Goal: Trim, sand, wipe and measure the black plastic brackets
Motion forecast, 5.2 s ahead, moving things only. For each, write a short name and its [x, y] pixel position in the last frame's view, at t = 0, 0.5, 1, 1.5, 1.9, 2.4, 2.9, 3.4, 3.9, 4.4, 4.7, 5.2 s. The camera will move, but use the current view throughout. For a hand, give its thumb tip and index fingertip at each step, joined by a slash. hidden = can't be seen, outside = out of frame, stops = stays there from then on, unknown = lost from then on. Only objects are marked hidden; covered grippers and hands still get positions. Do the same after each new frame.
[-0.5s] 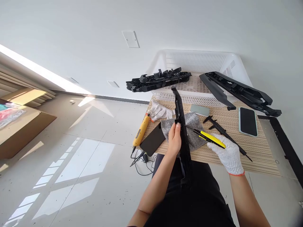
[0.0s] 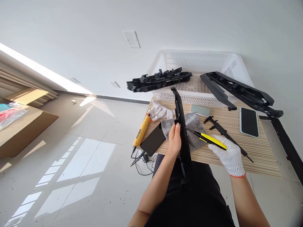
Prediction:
yellow utility knife: [208, 139] [209, 139] [209, 144] [205, 149] [203, 148] [201, 147] [202, 144] [206, 145] [205, 144] stops
right hand: [208, 144]/[210, 136] [209, 143]/[210, 138] [210, 146]/[210, 151] [206, 149]/[208, 160] [204, 152]/[206, 161] [204, 151]/[206, 160] [203, 149]/[207, 160] [207, 148]/[211, 158] [206, 146]/[209, 156] [205, 147]/[212, 157] stops

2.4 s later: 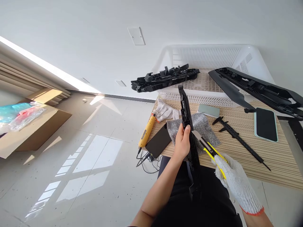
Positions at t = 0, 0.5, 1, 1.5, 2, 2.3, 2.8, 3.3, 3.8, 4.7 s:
yellow utility knife: [210, 150] [210, 148] [215, 148] [214, 147] [213, 146] [212, 146] [212, 146] [211, 145] [221, 144] [220, 142]
left hand: [188, 125]/[191, 122] [187, 124]/[190, 122] [186, 124]/[189, 122] [186, 125]/[189, 124] [187, 125]/[189, 122] [186, 125]/[188, 122] [185, 125]/[188, 122] [185, 124]/[188, 122] [190, 125]/[192, 131] [192, 127]/[187, 137]
right hand: [213, 155]/[215, 165] [212, 154]/[216, 165] [216, 152]/[220, 162] [216, 150]/[218, 161] [215, 150]/[222, 162] [214, 151]/[222, 163] [214, 151]/[221, 163] [213, 151]/[218, 162] [221, 149]/[220, 149] [221, 147]/[223, 144]

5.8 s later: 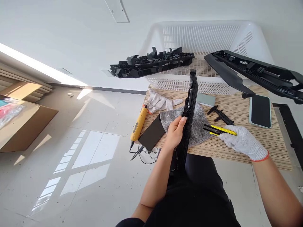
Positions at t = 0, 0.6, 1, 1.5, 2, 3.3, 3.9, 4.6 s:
yellow utility knife: [217, 130] [216, 129] [215, 130] [216, 129] [216, 130] [216, 130] [215, 129] [213, 124]
right hand: [216, 134]/[218, 136] [216, 134]/[217, 136] [215, 134]/[216, 136] [216, 134]/[219, 137] [216, 135]/[217, 135] [217, 135]/[221, 140] [215, 135]/[217, 137] [216, 131]/[216, 120]

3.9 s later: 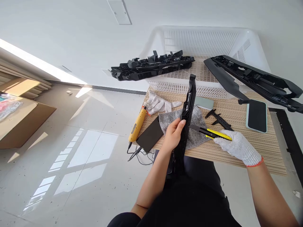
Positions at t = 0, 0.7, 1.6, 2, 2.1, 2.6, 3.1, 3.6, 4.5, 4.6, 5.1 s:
long black plastic bracket: [185, 131] [185, 130] [185, 130] [182, 134] [177, 129] [188, 122] [190, 118] [187, 118] [186, 119] [187, 119] [190, 121]
left hand: [184, 120]/[181, 129] [185, 119]/[184, 128] [185, 120]/[185, 128] [180, 124]/[180, 133] [170, 124]/[173, 134] [189, 127]/[189, 123] [193, 126]/[194, 122] [190, 123]/[190, 121] [189, 125]/[191, 122] [191, 126]/[192, 122] [192, 128]/[194, 125]
right hand: [212, 138]/[214, 141] [213, 135]/[213, 123] [189, 126]/[192, 134] [185, 140]/[183, 137] [176, 155]/[175, 148] [182, 142]/[179, 143] [183, 142]/[178, 133] [182, 143]/[178, 140] [182, 142]/[178, 135] [182, 143]/[180, 134] [182, 143]/[180, 133]

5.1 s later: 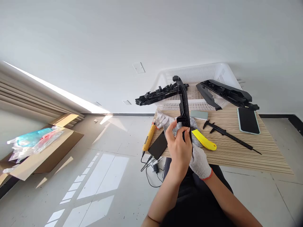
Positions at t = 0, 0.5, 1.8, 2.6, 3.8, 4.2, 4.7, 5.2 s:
long black plastic bracket: [187, 129] [188, 130] [178, 142] [178, 151] [179, 148] [180, 152] [182, 152] [182, 150]
yellow utility knife: [203, 139] [203, 139] [203, 139] [203, 139] [231, 134] [209, 139] [214, 135] [205, 136]
grey cloth: [192, 126] [192, 126] [192, 126] [192, 126] [200, 145] [197, 144] [200, 125] [200, 125]
left hand: [186, 131]/[187, 129] [178, 127]/[178, 126] [176, 122]/[179, 117] [187, 133]/[187, 138] [179, 119]/[180, 117] [182, 130]/[181, 122] [182, 137]/[183, 133] [190, 142]/[186, 143]
right hand: [185, 149]/[183, 141] [185, 147]/[184, 148] [181, 155]/[181, 155] unknown

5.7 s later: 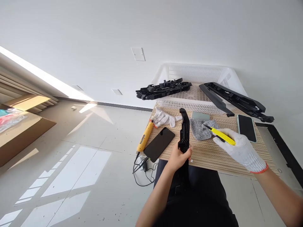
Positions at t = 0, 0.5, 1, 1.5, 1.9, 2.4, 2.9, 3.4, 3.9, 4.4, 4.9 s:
yellow utility knife: [220, 134] [222, 135] [216, 139] [218, 137] [216, 140] [211, 144] [218, 144] [226, 143] [216, 147] [220, 144] [216, 148]
left hand: [194, 147]/[189, 148] [194, 147]/[189, 149] [194, 147]/[189, 149] [195, 147]/[189, 148] [194, 147]/[189, 148] [195, 147]/[189, 148] [196, 147]/[189, 148] [189, 147]/[190, 142] [194, 120]/[192, 125] [189, 127]/[188, 133] [193, 144]/[193, 147]
right hand: [212, 142]/[209, 136] [213, 143]/[210, 136] [213, 145]/[208, 138] [213, 146]/[209, 140] [214, 146]/[210, 140] [215, 148]/[208, 141] unknown

